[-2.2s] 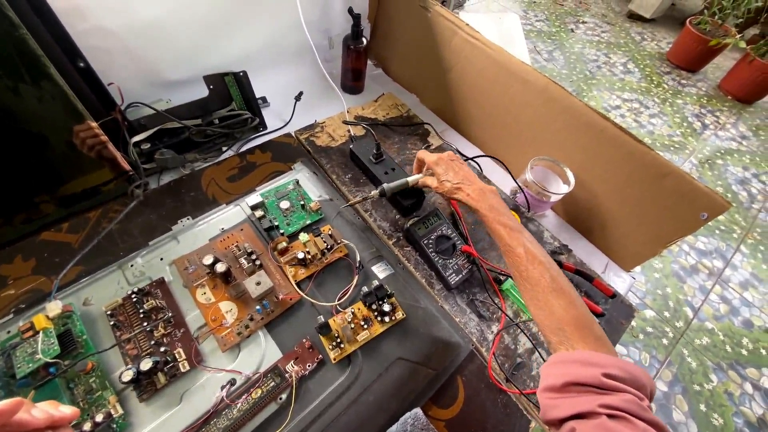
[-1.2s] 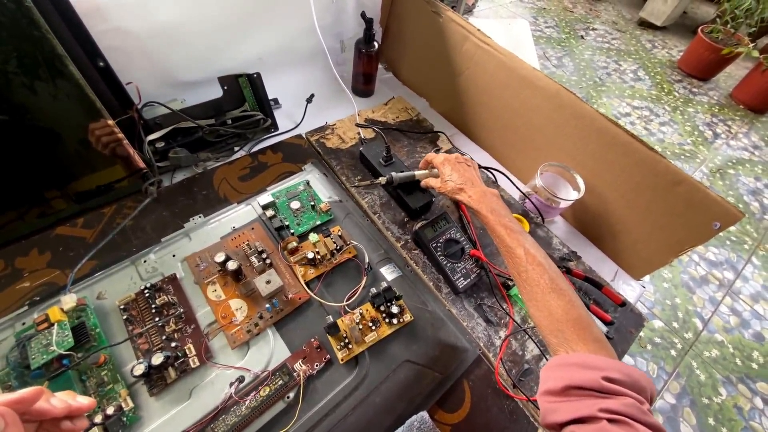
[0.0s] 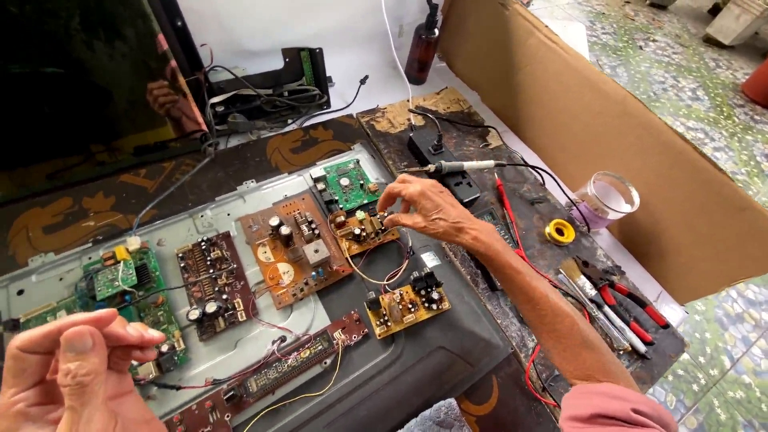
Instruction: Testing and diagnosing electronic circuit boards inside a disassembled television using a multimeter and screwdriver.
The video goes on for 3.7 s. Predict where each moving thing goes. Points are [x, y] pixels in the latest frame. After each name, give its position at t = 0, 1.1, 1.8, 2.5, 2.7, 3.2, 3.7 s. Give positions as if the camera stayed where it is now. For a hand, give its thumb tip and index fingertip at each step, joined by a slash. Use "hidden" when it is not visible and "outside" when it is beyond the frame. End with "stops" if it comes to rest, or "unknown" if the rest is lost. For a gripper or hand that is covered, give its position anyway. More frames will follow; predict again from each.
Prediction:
yellow circuit board with black jacks: [407, 305] [407, 305] [422, 310] [452, 290] [440, 297] [435, 295] [437, 290]
left hand: [79, 321]/[103, 316] [99, 320]/[121, 311] [100, 321]/[122, 314] [94, 325]/[124, 316] [96, 327]/[127, 317] [98, 333]/[123, 320] [111, 338]/[129, 320]
right hand: [386, 225]/[385, 215] [408, 266]/[406, 252] [431, 294]/[421, 278] [463, 278]/[453, 261] [450, 284]/[441, 268] [446, 281]/[438, 264] [447, 276]/[439, 258]

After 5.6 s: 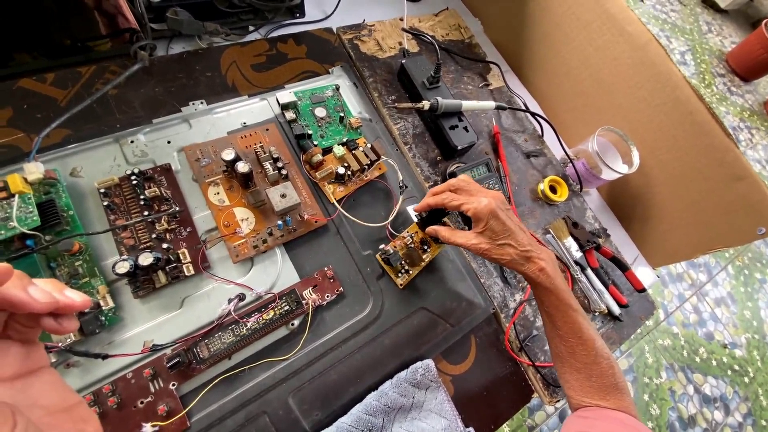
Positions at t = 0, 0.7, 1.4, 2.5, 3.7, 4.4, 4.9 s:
yellow circuit board with black jacks: [412, 251] [400, 257] stops
left hand: outside/[29, 290] [2, 304]/[25, 277] [1, 314]/[28, 278] outside/[23, 262] outside/[11, 263] outside outside
right hand: [427, 230]/[417, 210] [417, 239]/[409, 223] [414, 242]/[403, 228] [397, 200]/[390, 197] [398, 173]/[393, 172] [351, 168]/[345, 153] [347, 169]/[342, 156]

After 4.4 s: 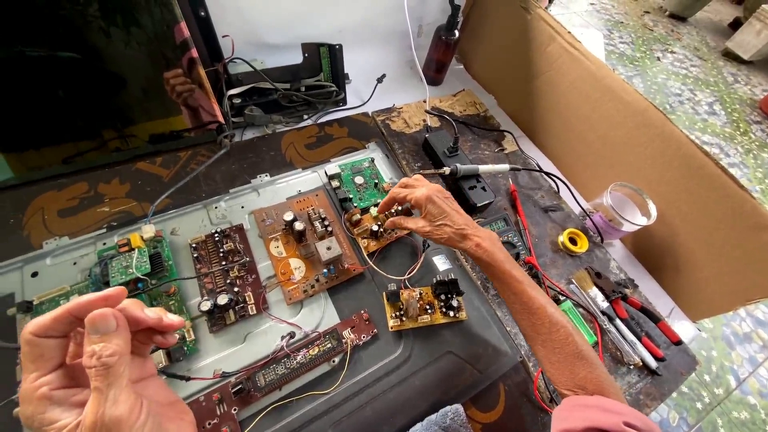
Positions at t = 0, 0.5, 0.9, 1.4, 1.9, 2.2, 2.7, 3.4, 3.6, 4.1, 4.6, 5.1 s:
left hand: [105, 303]/[113, 293] [119, 300]/[127, 294] [110, 302]/[122, 295] [127, 302]/[142, 285] [122, 297]/[133, 293] [125, 296]/[136, 292] [132, 294]/[143, 288] [135, 298]/[150, 289] [132, 299]/[148, 291] [135, 297]/[152, 291] stops
right hand: [384, 226]/[380, 214] [381, 227]/[377, 216] [394, 227]/[386, 210] [393, 231]/[385, 217] [403, 199]/[401, 196] [392, 191]/[392, 192] [377, 176]/[386, 178] [377, 196]/[369, 199] [375, 203]/[370, 202] [374, 202]/[369, 201] [368, 199]/[369, 200] [358, 200]/[363, 200]

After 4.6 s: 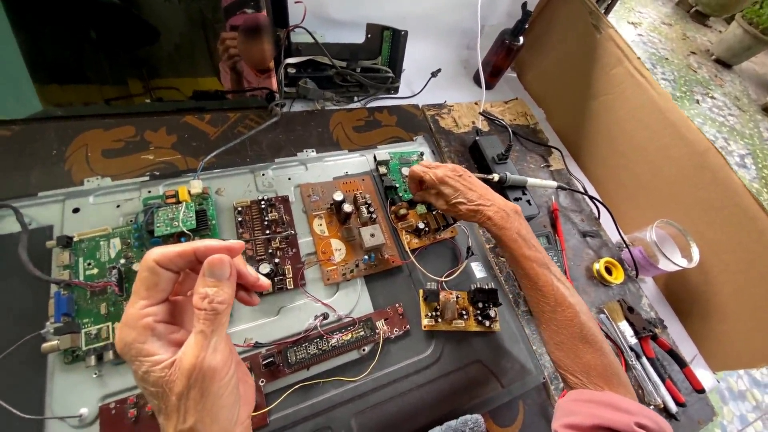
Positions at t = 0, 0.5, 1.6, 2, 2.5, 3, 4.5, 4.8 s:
left hand: [220, 255]/[232, 251] [221, 255]/[234, 250] [224, 250]/[237, 247] [227, 250]/[239, 248] [228, 251]/[239, 249] [227, 254]/[238, 249] [243, 249]/[247, 247] [223, 255]/[234, 250]
right hand: [418, 192]/[420, 193] [410, 191]/[414, 192] [418, 182]/[421, 181] [420, 178]/[423, 179] [417, 181]/[419, 181] [412, 196]/[412, 196] [424, 172]/[427, 159] [423, 163]/[426, 151]

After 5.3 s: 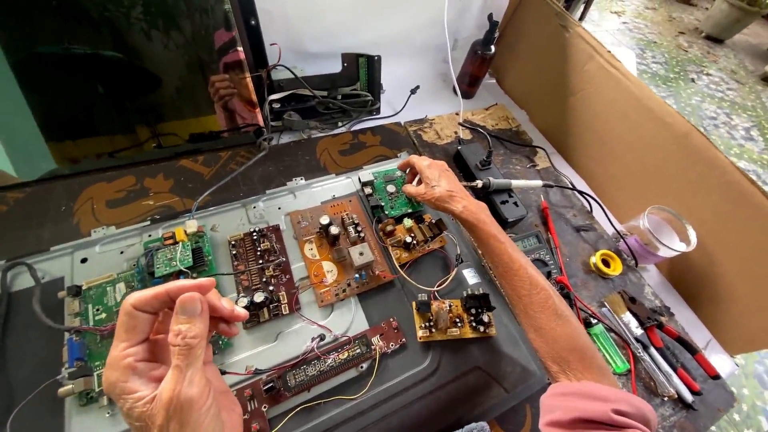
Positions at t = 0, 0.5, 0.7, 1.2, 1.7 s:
left hand: [192, 292]/[203, 285] [180, 298]/[193, 290] [166, 303]/[180, 295] [169, 304]/[184, 294] [172, 302]/[189, 294]
right hand: [409, 189]/[399, 172] [388, 186]/[386, 167] [342, 228]/[334, 198] [330, 233]/[323, 215] [327, 232]/[321, 210]

